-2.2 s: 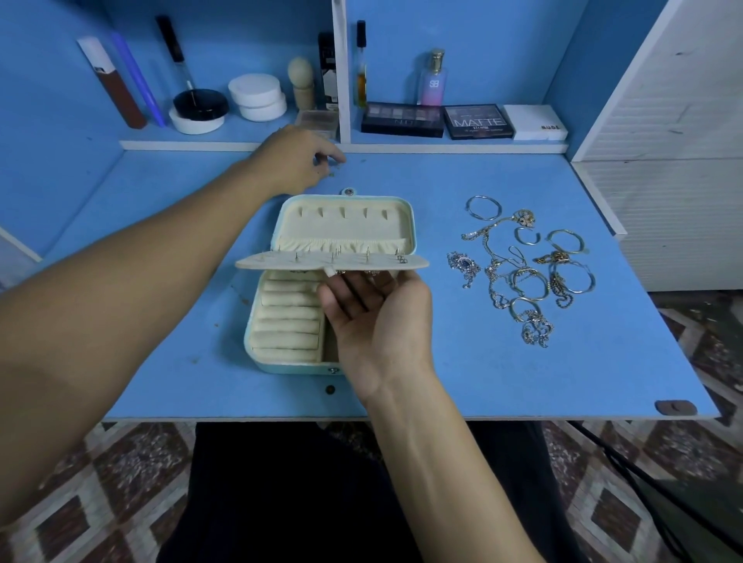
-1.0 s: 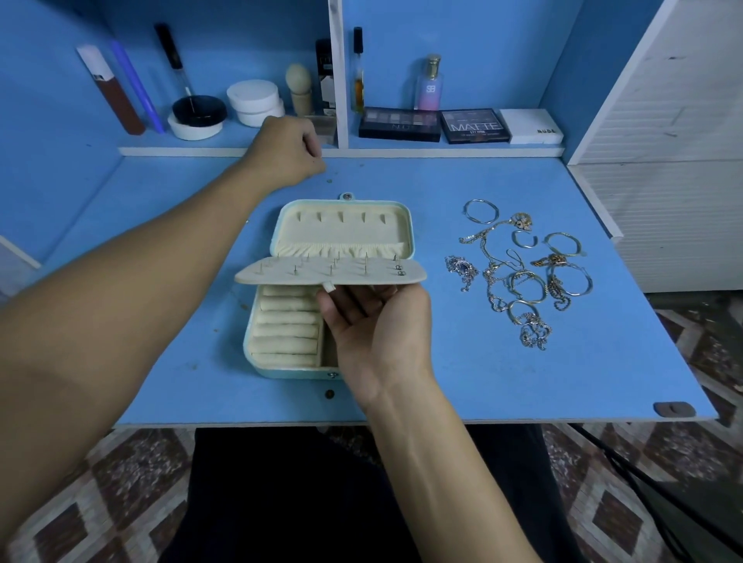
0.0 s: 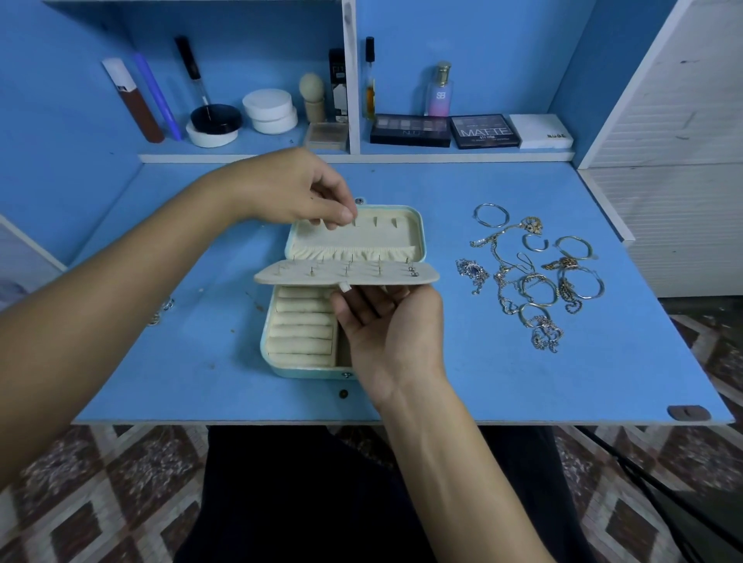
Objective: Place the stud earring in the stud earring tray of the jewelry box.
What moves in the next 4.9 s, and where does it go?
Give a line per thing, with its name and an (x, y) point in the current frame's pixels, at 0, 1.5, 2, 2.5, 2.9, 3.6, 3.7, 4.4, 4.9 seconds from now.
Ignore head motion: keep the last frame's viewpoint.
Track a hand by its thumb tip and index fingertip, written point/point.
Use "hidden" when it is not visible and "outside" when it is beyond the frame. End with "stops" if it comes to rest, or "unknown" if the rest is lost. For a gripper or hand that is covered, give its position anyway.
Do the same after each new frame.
left hand: (351, 218)/(355, 220) (359, 260)/(361, 262) (357, 262)/(362, 263) (356, 261)/(355, 266) (352, 256)/(354, 260) (351, 260)/(354, 262) (350, 260)/(353, 262) (332, 254)/(349, 240) (298, 304)/(322, 248)
right hand: (389, 272)/(367, 249) (387, 271)/(370, 253) (388, 270)/(368, 247) (387, 269)/(369, 248) (386, 269)/(369, 253) (384, 272)/(382, 269) (384, 274)/(384, 272) (383, 272)/(387, 277) (384, 272)/(377, 268)

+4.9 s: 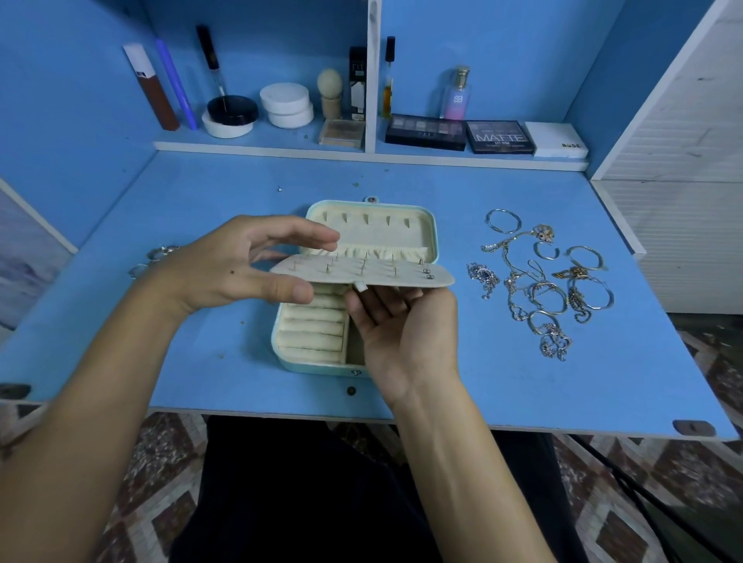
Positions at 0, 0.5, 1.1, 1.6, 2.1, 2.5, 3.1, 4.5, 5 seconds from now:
cream hinged stud earring tray: (362, 272) (370, 241) (367, 214) (366, 214) (367, 223) stops
small silver stud earring: hidden hidden hidden hidden hidden (274, 218) hidden (322, 222) (337, 242)
left hand: (314, 299)/(338, 244) (317, 226)/(307, 212) (318, 170)/(317, 170) (318, 178)/(326, 166) (316, 185)/(327, 179) (278, 163)/(289, 153) (279, 218)/(275, 205) (316, 225)/(329, 216) (333, 246)/(340, 239)
right hand: (397, 271)/(392, 267) (419, 269)/(389, 270) (445, 212)/(422, 220) (491, 140)/(456, 159) (446, 175)/(419, 196) (446, 182)/(424, 201) (446, 183)/(423, 188) stops

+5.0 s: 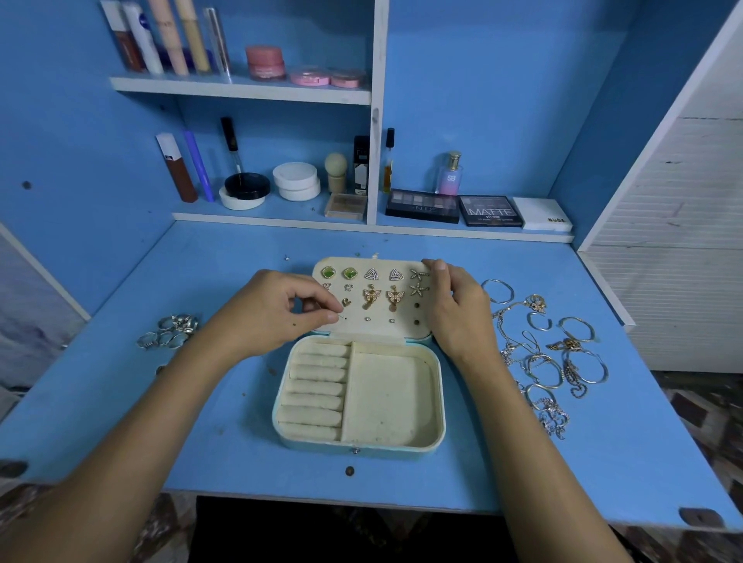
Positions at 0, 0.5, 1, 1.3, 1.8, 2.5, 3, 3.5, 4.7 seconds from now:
left hand: (335, 318)/(342, 312) (341, 322)/(349, 315) (347, 311)/(347, 303) (337, 291)/(313, 253) (340, 308)/(336, 268) (342, 312)/(337, 261) (341, 310)/(336, 263) (342, 310)/(335, 265) (338, 313)/(329, 260)
right hand: (440, 260)/(421, 261) (441, 262)/(421, 261) (441, 261)/(422, 259) (441, 261)/(422, 261) (440, 260)/(422, 260) (443, 248)/(419, 265) (422, 219)/(413, 242) (372, 242)/(368, 241) (406, 239)/(403, 237)

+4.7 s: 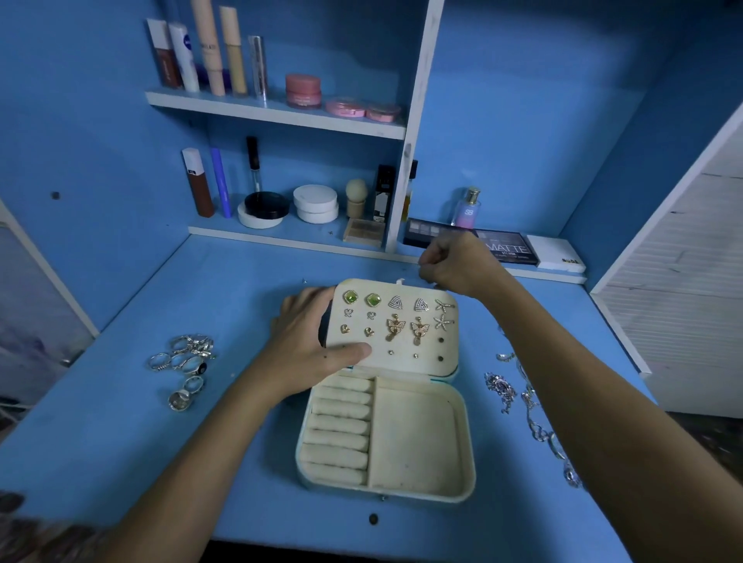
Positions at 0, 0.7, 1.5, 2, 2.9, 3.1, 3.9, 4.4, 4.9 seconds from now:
cream hinged stud earring tray: (392, 327) (400, 332) (399, 379) (399, 382) (398, 381) (397, 382) (398, 381) (399, 361) (397, 325)
left hand: (366, 347)/(355, 290) (369, 356)/(345, 311) (362, 383)/(356, 329) (363, 385)/(354, 330) (365, 383)/(353, 330) (366, 381)/(354, 330) (364, 382)/(351, 331) (365, 371)/(352, 326) (369, 349)/(346, 299)
right hand: (428, 271)/(426, 270) (451, 281)/(443, 276) (396, 329)/(389, 324) (376, 353)/(361, 335) (371, 359)/(356, 343) (374, 354)/(353, 337) (370, 357)/(358, 339) (442, 277)/(436, 280) (467, 284)/(457, 308)

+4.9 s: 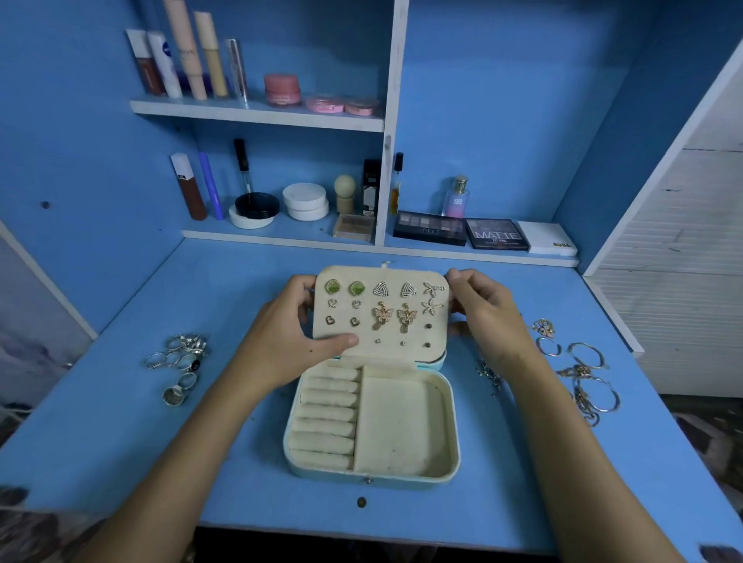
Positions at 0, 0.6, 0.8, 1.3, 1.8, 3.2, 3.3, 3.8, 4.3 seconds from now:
small silver stud earring: (293, 278) (293, 278) (293, 278) (303, 278) (298, 271) (333, 338) (333, 338) (336, 341) hidden
left hand: (354, 338)/(330, 291) (311, 281)/(314, 283) (295, 282)/(291, 272) (302, 274)/(296, 274) (287, 270)/(290, 274) (325, 340)/(333, 331) (326, 341)/(334, 332) (329, 346)/(338, 331) (329, 334)/(332, 302)
right hand: (449, 270)/(440, 294) (448, 288)/(432, 297) stops

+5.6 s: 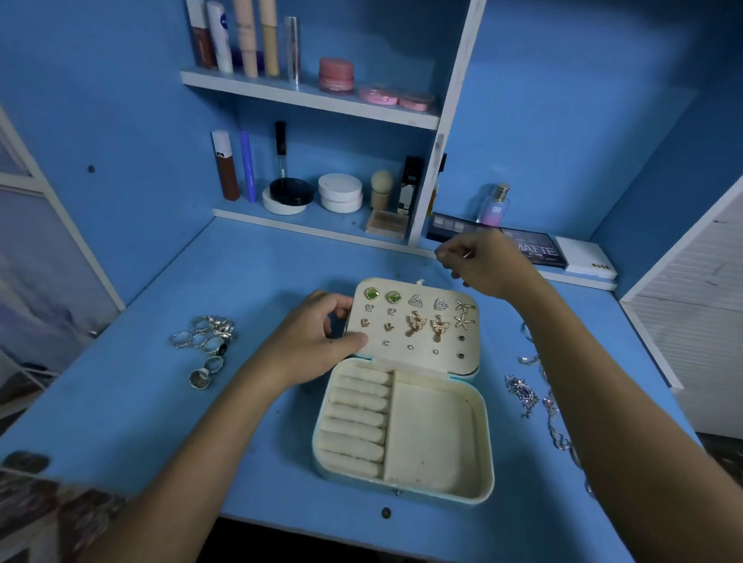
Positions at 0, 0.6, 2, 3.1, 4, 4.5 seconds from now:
cream hinged stud earring tray: (413, 326) (411, 326) (417, 361) (414, 386) stops
left hand: (366, 334)/(363, 307) (360, 334)/(361, 305) (357, 353)/(352, 324) (358, 378)/(343, 348) stops
right hand: (443, 253)/(438, 257) (397, 277)/(394, 273) (453, 281)/(446, 279) (371, 332)/(364, 312) (368, 343)/(361, 321) (367, 342)/(360, 321)

